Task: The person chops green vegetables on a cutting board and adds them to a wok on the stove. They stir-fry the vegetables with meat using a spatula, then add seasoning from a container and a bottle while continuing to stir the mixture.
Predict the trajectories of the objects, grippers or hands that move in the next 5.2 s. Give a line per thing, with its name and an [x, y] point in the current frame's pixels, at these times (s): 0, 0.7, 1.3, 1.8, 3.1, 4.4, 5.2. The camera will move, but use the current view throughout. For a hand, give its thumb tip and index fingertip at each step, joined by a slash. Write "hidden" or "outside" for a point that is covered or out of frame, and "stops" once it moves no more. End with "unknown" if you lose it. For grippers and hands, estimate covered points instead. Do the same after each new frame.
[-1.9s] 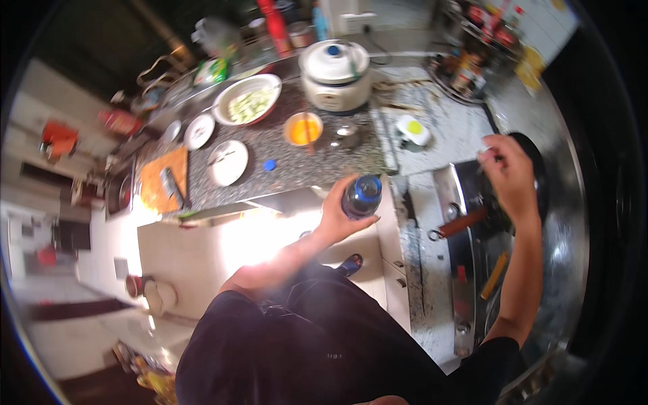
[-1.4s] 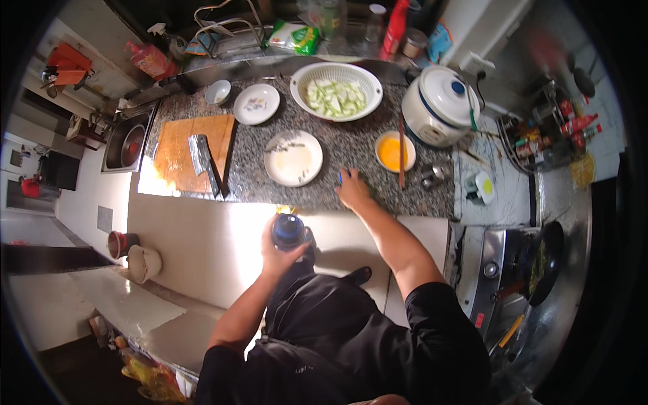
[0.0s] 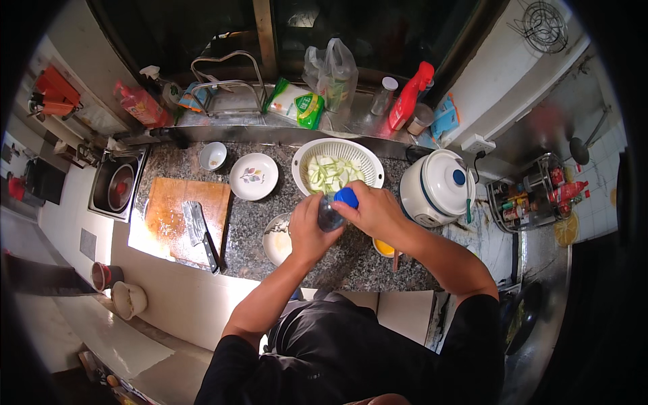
clear plastic bottle with blue label: [331, 211] [373, 109] [380, 109] stops
blue bottle cap: [346, 198] [384, 83] [392, 86] stops
metal spatula with yellow handle: [498, 365] [498, 365] [498, 365] [497, 357] [525, 344] [524, 354] [521, 343]
left hand: [339, 224]/[321, 194] [301, 283]/[280, 264] [320, 308]/[318, 291] [422, 348]/[427, 335] [466, 362]/[465, 360] [466, 356]/[465, 353] [467, 358]/[466, 354]
right hand: [336, 208]/[353, 193] [376, 88]/[390, 83] [424, 310]/[432, 298] [484, 384]/[486, 372] [528, 355]/[525, 354] [520, 370]/[519, 369] [519, 354]/[517, 353]

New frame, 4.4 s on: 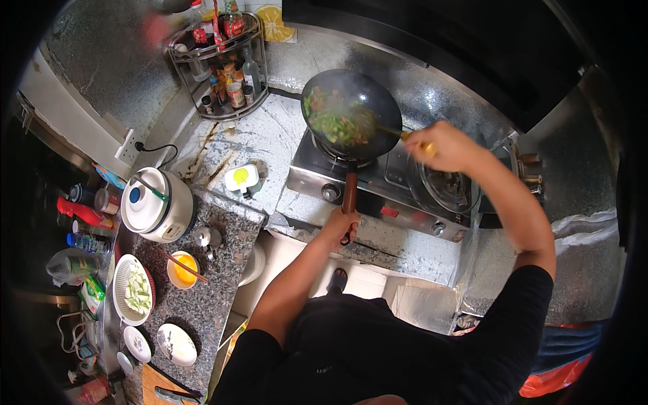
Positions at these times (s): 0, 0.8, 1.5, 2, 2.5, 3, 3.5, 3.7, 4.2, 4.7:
metal spatula with yellow handle: [397, 133] [387, 126] [395, 141] [382, 136] [397, 139] [392, 150] [394, 140] [404, 138] [395, 107] [390, 114]
right hand: [416, 150]/[416, 150] [398, 137]/[397, 139] [413, 144]/[407, 145] [407, 134]/[399, 138] [418, 139]/[410, 140] [415, 147]/[407, 149] [418, 137]/[410, 140] [423, 136]/[416, 140] [420, 86]/[414, 93] [400, 120]/[398, 123]

